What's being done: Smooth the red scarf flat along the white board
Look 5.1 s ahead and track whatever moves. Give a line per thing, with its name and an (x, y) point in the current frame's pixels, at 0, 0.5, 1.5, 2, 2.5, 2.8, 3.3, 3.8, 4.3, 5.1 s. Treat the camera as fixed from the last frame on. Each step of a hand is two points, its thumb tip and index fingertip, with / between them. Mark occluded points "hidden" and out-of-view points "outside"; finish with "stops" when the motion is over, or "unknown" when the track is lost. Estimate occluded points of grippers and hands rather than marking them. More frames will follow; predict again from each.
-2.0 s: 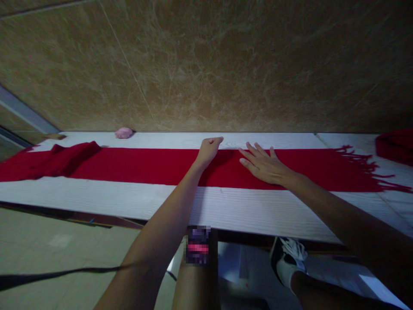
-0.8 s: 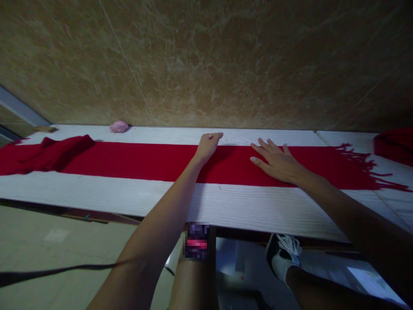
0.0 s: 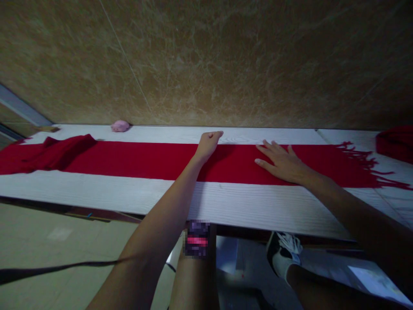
right hand: (254, 159)/(255, 146) (254, 161)/(253, 149) (254, 161)/(254, 148) (254, 161)/(254, 148) (253, 162)/(254, 149) (259, 162)/(258, 150) (261, 166)/(261, 150) (261, 167)/(260, 151) (262, 165)/(265, 149) (262, 165)/(263, 148)

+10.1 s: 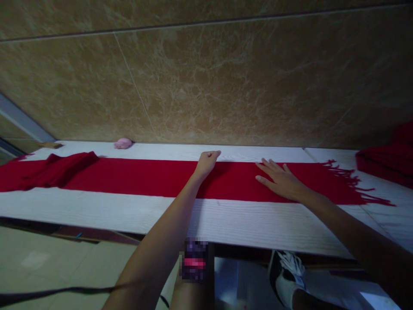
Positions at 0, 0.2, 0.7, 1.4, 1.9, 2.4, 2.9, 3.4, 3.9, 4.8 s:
right hand: (254, 177)/(253, 164) (260, 177)/(257, 165) (267, 174)/(267, 162) (274, 174)/(273, 162) (279, 175)/(277, 164) (281, 173)/(278, 161) (276, 176)/(274, 165) (279, 174)/(277, 162) stops

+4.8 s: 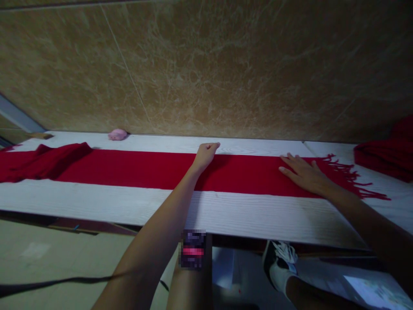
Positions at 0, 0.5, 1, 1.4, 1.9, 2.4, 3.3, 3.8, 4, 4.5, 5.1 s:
left hand: (219, 143)/(210, 153) (220, 143)/(211, 153) (220, 143)/(211, 152) (220, 143)/(211, 152) (220, 143)/(210, 153) (219, 143)/(210, 153) (222, 146)/(212, 154) (254, 165)/(252, 157) (257, 176)/(252, 161) (256, 175)/(253, 160) (249, 170)/(247, 159)
right hand: (280, 166)/(280, 156) (280, 166)/(280, 155) (279, 168)/(277, 158) (279, 168)/(278, 158) (285, 166)/(283, 156) (280, 170)/(278, 159) (289, 168)/(287, 158) (268, 162)/(266, 149) (253, 171)/(251, 160) (256, 173)/(252, 159) (257, 176)/(252, 163)

